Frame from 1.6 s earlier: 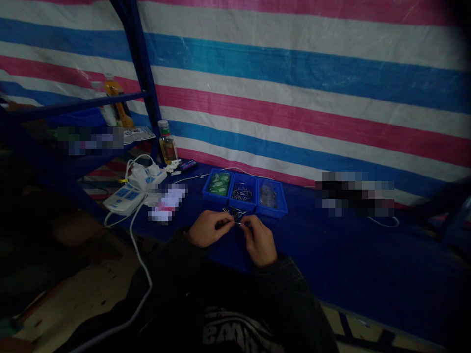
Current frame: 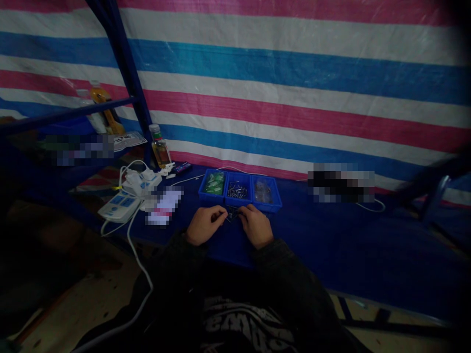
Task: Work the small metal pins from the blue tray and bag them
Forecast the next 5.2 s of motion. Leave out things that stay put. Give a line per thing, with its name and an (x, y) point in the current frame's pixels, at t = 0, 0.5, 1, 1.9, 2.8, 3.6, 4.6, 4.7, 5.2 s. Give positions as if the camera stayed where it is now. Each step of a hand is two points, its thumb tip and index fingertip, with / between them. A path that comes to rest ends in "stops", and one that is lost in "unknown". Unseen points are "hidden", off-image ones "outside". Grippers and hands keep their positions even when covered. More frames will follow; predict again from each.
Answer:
small metal pin: hidden (239, 211) (238, 211) (235, 219) (235, 220) (236, 218) hidden hidden hidden
left hand: (228, 215)/(228, 217) (230, 216)/(231, 217) (229, 216)/(232, 213) (234, 221)/(234, 226) (233, 222)/(233, 226) (233, 222)/(233, 224) (226, 212)/(227, 215) (228, 213)/(227, 216) (230, 217)/(231, 219)
right hand: (242, 215)/(238, 214) (243, 215)/(240, 216) (244, 212)/(240, 213) (238, 221)/(235, 221) (240, 220)/(238, 223) (241, 220)/(238, 219) (250, 191)/(249, 187) (248, 196)/(247, 189) (244, 218)/(239, 215)

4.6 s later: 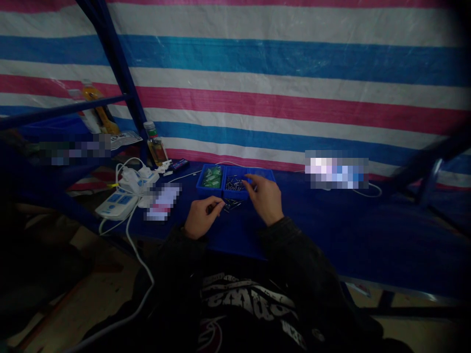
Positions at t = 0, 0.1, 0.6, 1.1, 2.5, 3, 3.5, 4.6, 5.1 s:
left hand: (224, 204)/(224, 208) (225, 205)/(225, 208) (228, 209)/(229, 211) (230, 212)/(231, 212) (231, 217)/(231, 219) stops
right hand: (246, 183)/(246, 179) (245, 188)/(244, 182) (242, 211)/(237, 208) (240, 213)/(235, 213) (238, 215)/(235, 214) (239, 214)/(235, 215) (239, 214)/(237, 216) (242, 213)/(239, 214) (242, 212)/(241, 219)

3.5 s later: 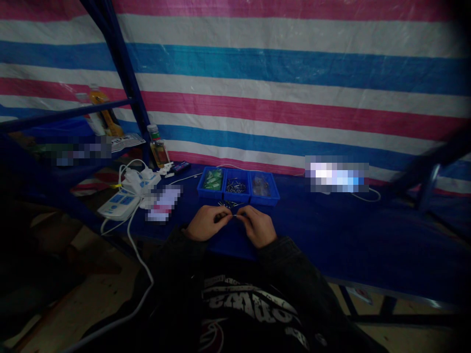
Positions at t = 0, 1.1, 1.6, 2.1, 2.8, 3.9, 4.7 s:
small metal pin: (234, 216) (236, 214) (238, 217) (235, 215) (248, 179) hidden hidden
small metal pin: hidden hidden hidden hidden hidden (226, 211) (233, 198)
left hand: (231, 218)/(232, 221) (231, 217)/(231, 221) (231, 218)/(232, 221) (231, 218)/(232, 220) (218, 201)/(218, 205) (219, 217)/(222, 217) (229, 206)/(232, 208)
right hand: (239, 216)/(237, 218) (242, 215)/(239, 216) (243, 214)/(241, 220) (238, 218)/(235, 217) (253, 182)/(251, 183) (231, 214)/(228, 219) (239, 206)/(233, 207)

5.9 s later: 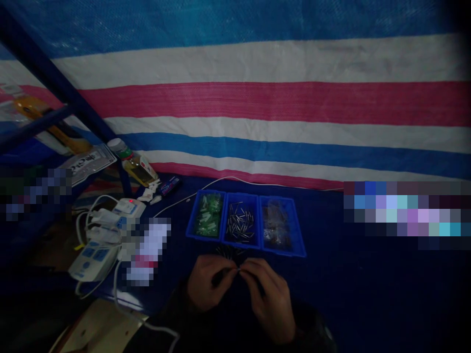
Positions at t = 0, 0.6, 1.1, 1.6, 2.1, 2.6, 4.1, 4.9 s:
small metal pin: (238, 270) (240, 267) (238, 267) (240, 268) (240, 269) (247, 242) hidden hidden
left hand: (235, 271)/(238, 273) (235, 270)/(239, 273) (235, 269)/(240, 272) (234, 269)/(238, 271) (233, 270)/(237, 272) (213, 252)/(215, 247) (229, 269)/(230, 272) (236, 270)/(238, 271)
right hand: (249, 273)/(239, 274) (248, 272)/(239, 269) (249, 272)/(239, 274) (249, 272)/(241, 266) (251, 272)/(243, 276) (256, 255)/(255, 238) (244, 275)/(238, 277) (244, 276)/(237, 270)

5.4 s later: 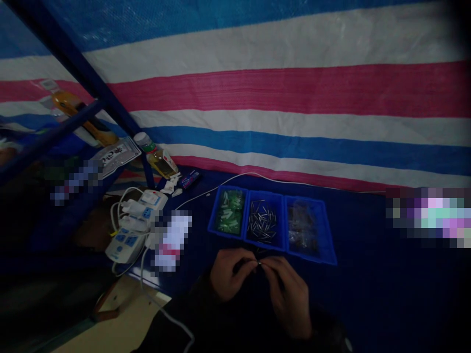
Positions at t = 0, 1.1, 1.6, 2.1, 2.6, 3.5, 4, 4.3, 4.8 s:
left hand: (255, 264)/(258, 268) (258, 270)/(261, 273) (259, 269)/(261, 272) (257, 268)/(259, 269) (259, 270)/(262, 272) (255, 268)/(260, 268) (238, 250)/(240, 247) (235, 248)/(238, 250) (235, 250)/(238, 252)
right hand: (266, 267)/(256, 264) (272, 273)/(264, 276) (272, 271)/(265, 276) (276, 272)/(268, 271) (270, 273)/(263, 271) (274, 271)/(268, 273) (284, 248)/(282, 235) (282, 267)/(276, 261) (268, 267)/(259, 264)

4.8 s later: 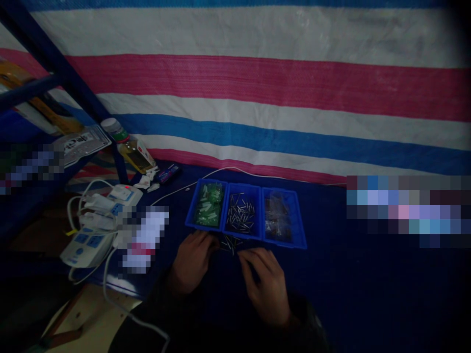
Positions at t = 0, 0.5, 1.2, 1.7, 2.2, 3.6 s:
small metal pin: hidden (227, 254) (228, 262) (239, 261) stops
left hand: (214, 246)/(217, 248) (211, 250)/(216, 251) (226, 264)/(228, 263) (237, 266)/(243, 265) (236, 263)/(241, 264) (234, 263)/(238, 269)
right hand: (246, 260)/(237, 257) (236, 261)/(229, 259) (236, 267)/(229, 263) (248, 264)/(237, 258) (249, 264)/(238, 264) (248, 265)/(238, 268)

